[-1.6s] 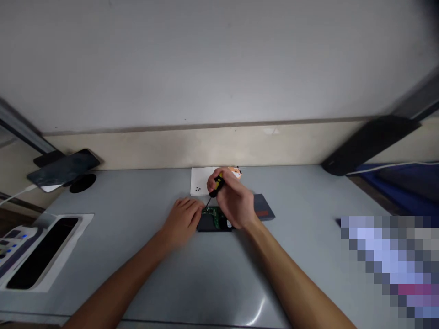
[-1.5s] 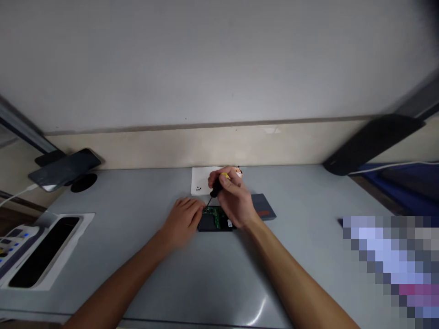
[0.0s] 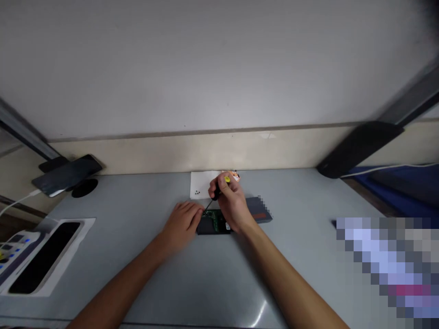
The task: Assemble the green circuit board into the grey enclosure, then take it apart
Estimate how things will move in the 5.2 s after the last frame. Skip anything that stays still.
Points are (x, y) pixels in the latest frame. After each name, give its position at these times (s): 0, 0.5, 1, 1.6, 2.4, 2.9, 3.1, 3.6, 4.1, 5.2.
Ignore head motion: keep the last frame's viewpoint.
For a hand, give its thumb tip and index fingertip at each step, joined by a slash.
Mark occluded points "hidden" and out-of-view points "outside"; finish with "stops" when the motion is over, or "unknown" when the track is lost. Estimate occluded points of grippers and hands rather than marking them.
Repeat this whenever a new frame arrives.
black and yellow screwdriver: (217, 192) (220, 194) (217, 199) (220, 198) (215, 194) (215, 195) (220, 192) (218, 196) (214, 196) (262, 211)
grey enclosure cover: (257, 210) (257, 210) (257, 210) (257, 210) (257, 210) (257, 210) (257, 210) (257, 210) (257, 210) (247, 211)
left hand: (201, 211)/(206, 215) (202, 212)/(206, 215) (200, 212)/(205, 215) (201, 211)/(206, 215) (200, 212)/(205, 215) (200, 212)/(205, 216) (199, 213)/(204, 215) (199, 213)/(204, 216) (199, 213)/(205, 215) (205, 234)/(212, 212)
right hand: (221, 177)/(220, 185) (229, 173)/(212, 171) (224, 179)/(210, 186) (225, 179)/(219, 191) (220, 178)/(216, 185) (220, 176)/(216, 183) (222, 176)/(222, 183) (218, 178)/(221, 187) (212, 182)/(213, 188) (262, 224)/(245, 202)

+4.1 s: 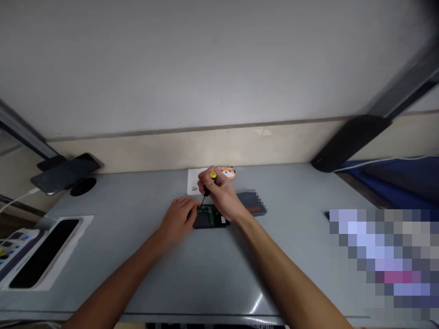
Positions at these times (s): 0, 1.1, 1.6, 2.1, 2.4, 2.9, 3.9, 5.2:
black and yellow screwdriver: (208, 189) (257, 204) (243, 212) (224, 222) (238, 195) (228, 185) (223, 189) (229, 193)
grey enclosure cover: (251, 204) (242, 206) (231, 217) (210, 217) (212, 215) (214, 214) (208, 205) (209, 206)
left hand: (195, 207)/(201, 210) (201, 228)/(208, 207) (203, 231)/(208, 205) (201, 235)/(203, 192) (205, 233)/(205, 196) (202, 215)/(206, 209) (198, 211)/(199, 201) (197, 209)/(198, 207)
right hand: (205, 175)/(207, 182) (257, 217)/(241, 196) (243, 231)/(229, 212) (217, 231)/(210, 214) (223, 191)/(219, 191) (228, 180)/(227, 183) (221, 184)/(220, 187) (232, 181)/(231, 191)

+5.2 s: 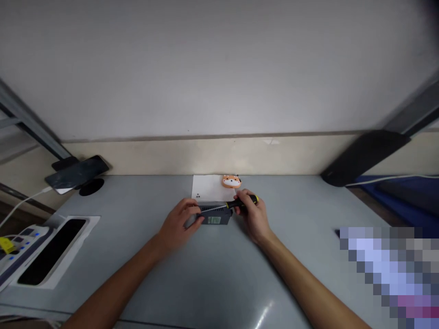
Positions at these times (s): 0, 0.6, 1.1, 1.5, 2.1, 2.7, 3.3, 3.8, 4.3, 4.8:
black and yellow screwdriver: (235, 204) (227, 199) (232, 196) (249, 197) (245, 200) (245, 199) (246, 199) (232, 192) (222, 197) (240, 188)
grey enclosure cover: (214, 216) (212, 215) (205, 216) (209, 216) (209, 217) (211, 217) (211, 217) (214, 219) (210, 219) (214, 220)
small black screw: hidden hidden hidden hidden hidden hidden hidden hidden (199, 194) (212, 182)
left hand: (201, 218)/(202, 215) (196, 217)/(197, 219) (187, 216)/(192, 213) (206, 218)/(215, 207) (207, 218)/(215, 208) (209, 219)/(216, 211) (209, 218)/(218, 217) (211, 222)/(222, 219) (197, 221)/(202, 215) (201, 211)/(203, 210)
right hand: (238, 191)/(237, 201) (228, 192)/(228, 197) (234, 190)/(232, 194) (253, 186)/(253, 194) (247, 188)/(249, 198) (247, 187)/(247, 196) (248, 188)/(250, 197) (242, 184)/(233, 190) (227, 193)/(223, 197) (250, 181)/(240, 186)

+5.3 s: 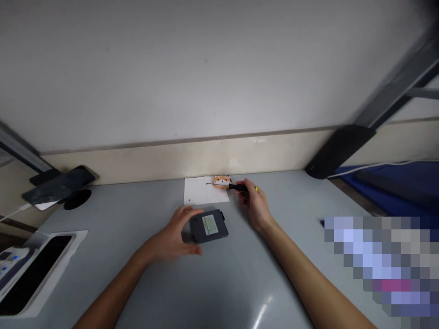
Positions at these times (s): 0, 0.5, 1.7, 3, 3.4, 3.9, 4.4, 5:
black and yellow screwdriver: (236, 187) (231, 193) (225, 198) (243, 193) (242, 196) (241, 198) (244, 197) (244, 192)
grey enclosure cover: (209, 227) (209, 218) (206, 221) (197, 219) (205, 218) (206, 218) (207, 219) (208, 222)
small black screw: (207, 184) (198, 200) hidden hidden hidden hidden hidden hidden
small black screw: (189, 200) (189, 200) (189, 200) (210, 203) hidden hidden hidden hidden
left hand: (203, 248)/(204, 213) (194, 216)/(198, 214) (193, 223)/(193, 216) (185, 219)/(191, 211) (199, 223)/(209, 212) (202, 224)/(212, 210) (202, 222)/(212, 210) (202, 225)/(213, 214)
right hand: (246, 177)/(237, 184) (240, 181)/(234, 190) (232, 185)/(226, 193) (252, 179)/(248, 188) (248, 182)/(247, 191) (246, 185)/(244, 193) (250, 183)/(249, 190) (251, 181)/(248, 187)

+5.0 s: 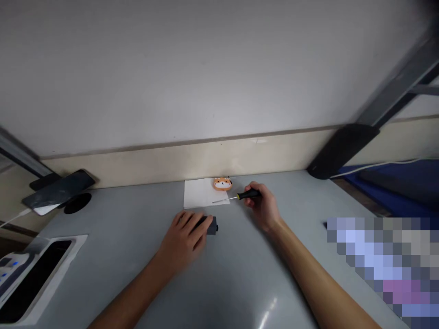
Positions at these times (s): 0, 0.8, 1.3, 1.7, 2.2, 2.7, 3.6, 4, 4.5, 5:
black and yellow screwdriver: (244, 196) (244, 233) (222, 249) (216, 246) (228, 215) (229, 213) (235, 204) (236, 203) (230, 214) (221, 219)
grey enclosure cover: (209, 226) (206, 230) (205, 230) (203, 229) (205, 229) (205, 228) (203, 227) (205, 229) (203, 236) (186, 241)
left hand: (202, 230)/(213, 219) (196, 221)/(201, 219) (192, 218)/(199, 216) (189, 219)/(196, 218) (198, 232)/(202, 223) (197, 226)/(200, 225) (191, 199)/(191, 196) (198, 221)/(200, 212) (196, 233)/(199, 211) (191, 220)/(196, 219)
right hand: (251, 184)/(248, 190) (239, 214)/(249, 232) (219, 239)/(229, 253) (217, 228)/(223, 245) (236, 200)/(232, 212) (236, 198)/(234, 209) (241, 192)/(238, 202) (241, 190)/(239, 201) (232, 199)/(233, 212) (223, 206)/(225, 218)

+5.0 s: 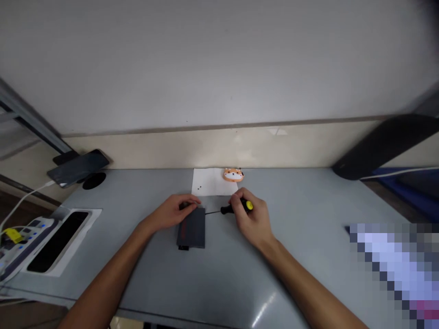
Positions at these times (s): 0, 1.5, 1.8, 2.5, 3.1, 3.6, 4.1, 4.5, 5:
black and yellow screwdriver: (230, 209) (244, 199) (249, 194) (286, 197) (273, 215) (255, 218) (251, 229) (227, 240) (253, 218)
grey enclosure cover: (192, 227) (220, 244) (220, 244) (220, 244) (229, 236) (220, 229) (220, 228) (218, 226) (240, 222)
left hand: (198, 207)/(203, 207) (208, 211)/(209, 214) (199, 185)/(199, 185) (207, 216)/(210, 203) (224, 254)/(229, 228) (215, 244)/(221, 218) (219, 252)/(217, 207) (218, 261)/(219, 207) (209, 245)/(215, 206)
right hand: (233, 196)/(234, 209) (253, 185)/(248, 195) (260, 182)/(255, 191) (297, 177)/(293, 190) (269, 189)/(277, 208) (255, 195)/(260, 213) (264, 212)/(259, 228) (234, 222)/(233, 241) (258, 196)/(259, 215)

